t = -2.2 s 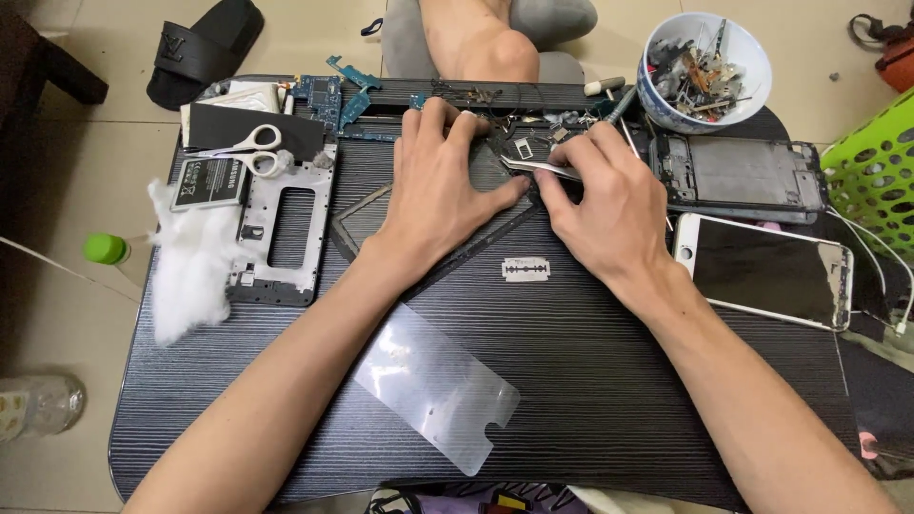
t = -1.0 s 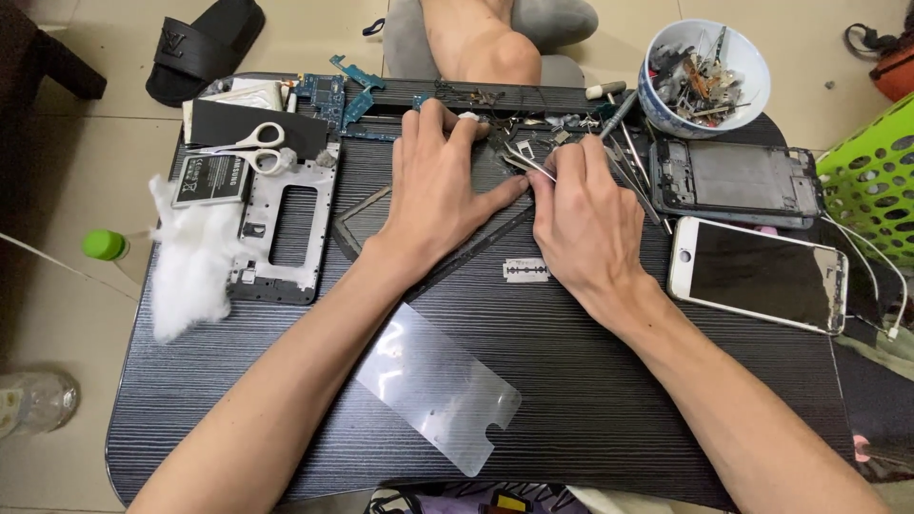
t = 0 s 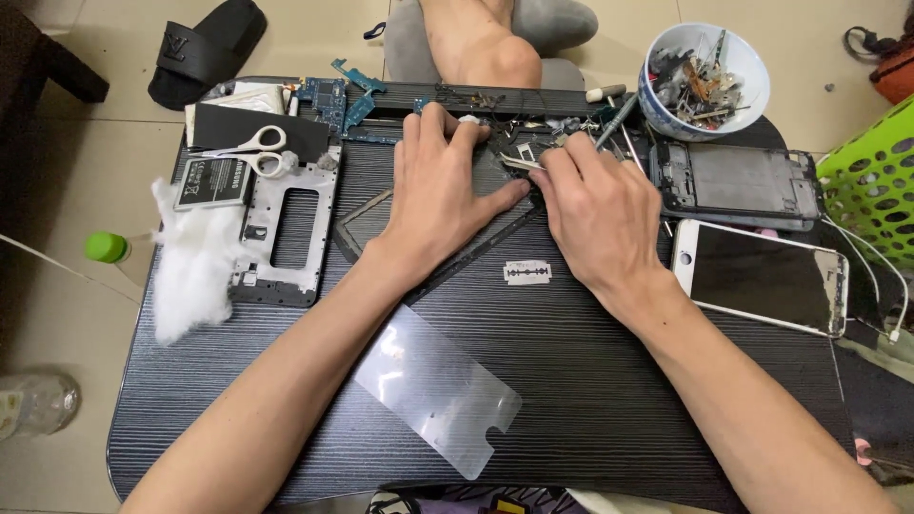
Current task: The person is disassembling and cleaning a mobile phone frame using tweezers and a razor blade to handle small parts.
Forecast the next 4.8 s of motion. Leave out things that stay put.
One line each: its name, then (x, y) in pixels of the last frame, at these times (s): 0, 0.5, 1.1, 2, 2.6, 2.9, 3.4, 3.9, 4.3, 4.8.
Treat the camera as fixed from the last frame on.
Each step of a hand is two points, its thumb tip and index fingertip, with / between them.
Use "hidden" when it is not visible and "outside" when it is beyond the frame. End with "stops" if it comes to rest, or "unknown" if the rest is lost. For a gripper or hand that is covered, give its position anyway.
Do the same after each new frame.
curved metal tweezers: (531, 166) (532, 167) (530, 166) (552, 154) (563, 156) (563, 157) (564, 160) (566, 158) stops
left hand: (520, 188)/(483, 135) (522, 188)/(482, 136) (520, 188)/(482, 136) (521, 191)/(484, 136) (504, 156)/(500, 135) (524, 142)/(522, 127) (514, 133)/(522, 137) (641, 108)/(639, 102) (683, 96)/(687, 87) (525, 92)/(521, 88)
right hand: (536, 166)/(546, 166) (535, 168)/(550, 175) (535, 165)/(550, 176) (562, 160)/(562, 170) (577, 164)/(569, 170) (580, 161)/(568, 172) (584, 163)/(569, 174) (570, 179)/(589, 168) (570, 178)/(594, 171) (586, 160)/(582, 159)

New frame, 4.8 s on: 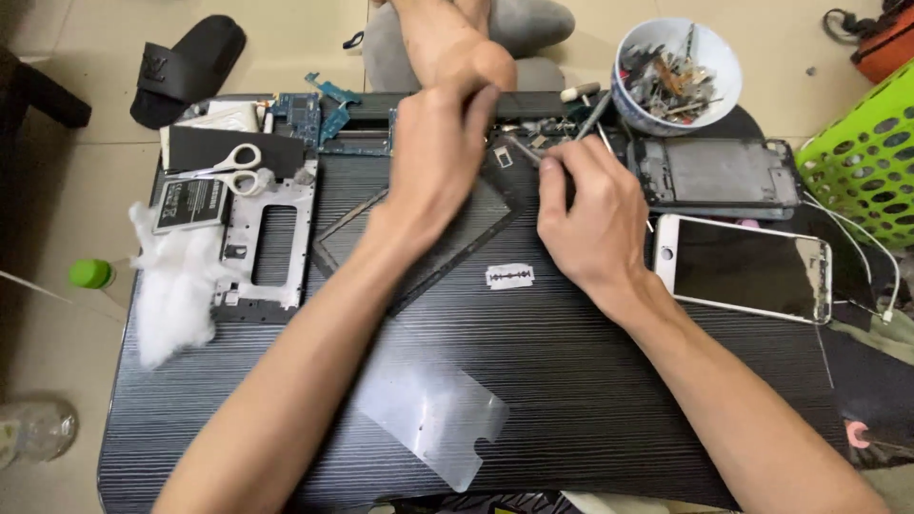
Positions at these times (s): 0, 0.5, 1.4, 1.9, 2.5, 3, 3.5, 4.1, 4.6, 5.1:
curved metal tweezers: (536, 157) (520, 165) (530, 176) (526, 182) stops
left hand: (487, 99)/(484, 94) (446, 154)/(446, 145) (450, 169)/(443, 152) (463, 156)/(441, 148) (465, 158)/(438, 150) (465, 158)/(438, 149) (463, 161)/(436, 154) (465, 162)/(438, 155) (464, 159)/(436, 152) (462, 158)/(436, 146)
right hand: (552, 164)/(548, 163) (525, 168)/(521, 161) (540, 178)/(540, 177) (534, 182)/(534, 184) (535, 182)/(535, 182) (537, 179)/(537, 177) (533, 189)/(534, 190) (534, 181)/(531, 182) (531, 187)/(533, 188) (536, 185)/(539, 188)

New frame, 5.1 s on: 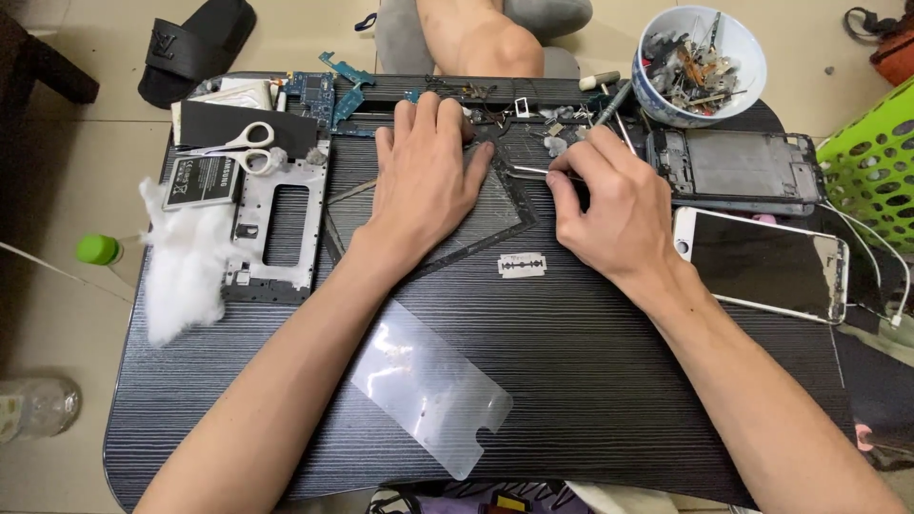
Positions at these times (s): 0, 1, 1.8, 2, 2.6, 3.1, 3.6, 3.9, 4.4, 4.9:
curved metal tweezers: (546, 173) (545, 180) (553, 158) (552, 169) (534, 177) (575, 140) (666, 101) (657, 114) (646, 118) (605, 136)
right hand: (560, 176)/(563, 178) (551, 179)/(556, 179) (559, 161)/(564, 161) (552, 168)/(564, 168) (539, 175)/(554, 180) (583, 145)/(579, 144) (658, 129)/(671, 91) (650, 140)/(663, 102) (644, 151)/(657, 125) (610, 156)/(612, 131)

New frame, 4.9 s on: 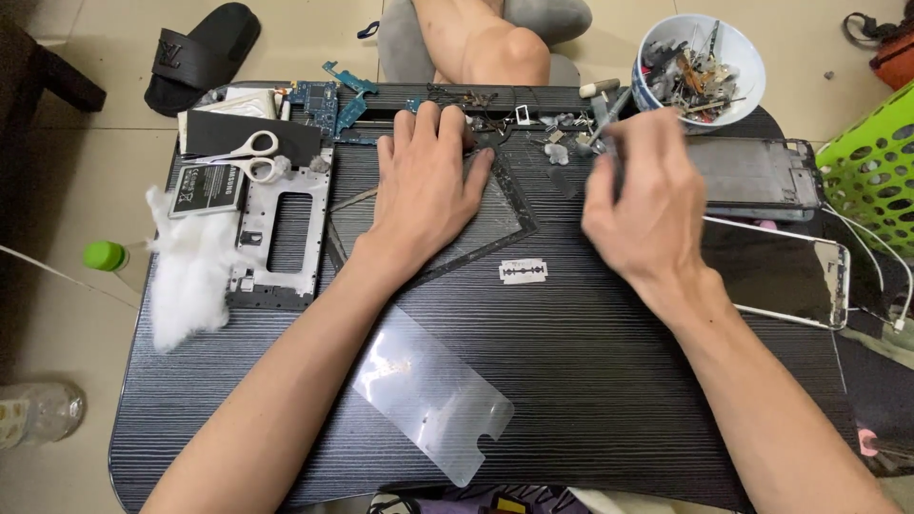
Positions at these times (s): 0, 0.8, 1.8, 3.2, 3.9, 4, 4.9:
curved metal tweezers: (603, 140) (546, 171) (552, 169) (542, 172) stops
right hand: (608, 160)/(609, 135) (553, 183)/(551, 183) (542, 169)/(560, 164) (539, 172)/(551, 177) stops

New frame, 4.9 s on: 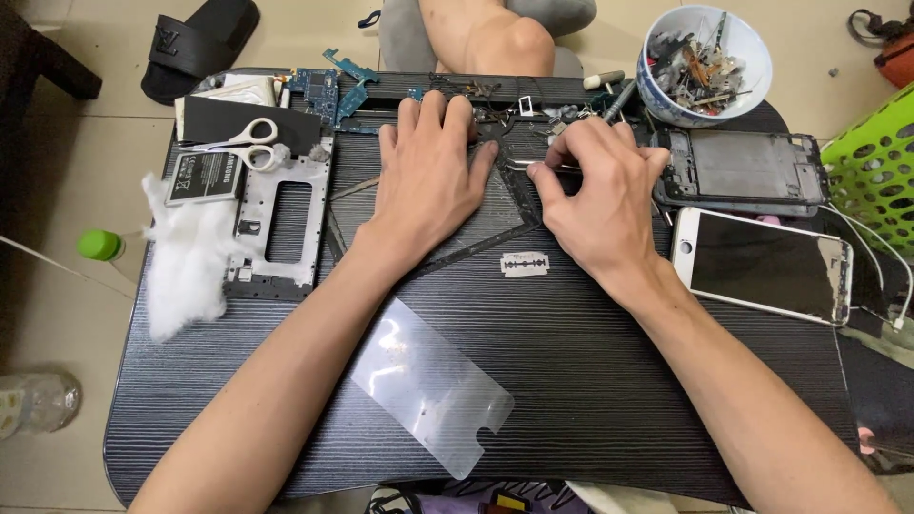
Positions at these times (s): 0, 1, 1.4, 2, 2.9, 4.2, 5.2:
left hand: (490, 145)/(463, 131) (491, 147)/(465, 142) (491, 145)/(466, 131) (491, 146)/(464, 131) (490, 150)/(466, 133) (497, 157)/(476, 149) (493, 155)/(477, 144)

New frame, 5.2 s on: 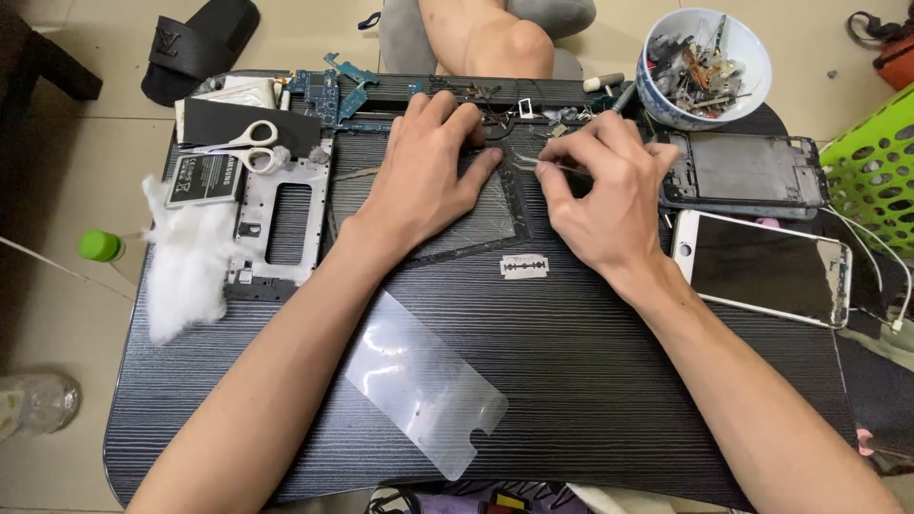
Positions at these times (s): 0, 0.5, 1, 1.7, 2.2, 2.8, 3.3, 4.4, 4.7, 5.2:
curved metal tweezers: (551, 164) (556, 168) (549, 175) (549, 175) (544, 182) (539, 178) (545, 178) (539, 174) (549, 171) (553, 148)
left hand: (492, 155)/(476, 144) (492, 159)/(474, 149) (494, 158)/(475, 149) (493, 158)/(474, 151) (488, 150)/(477, 151) (484, 151)/(480, 149) (484, 154)/(478, 150) (483, 144)/(475, 142) (482, 139)/(473, 142) (473, 128)/(461, 131)
right hand: (544, 164)/(541, 164) (549, 166)/(549, 166) (543, 174)/(539, 177) (541, 173)/(538, 172) (536, 179)/(535, 177) (541, 180)/(542, 178) (543, 178)/(540, 172) (532, 170)/(536, 170) (542, 169)/(544, 167) (555, 153)/(553, 134)

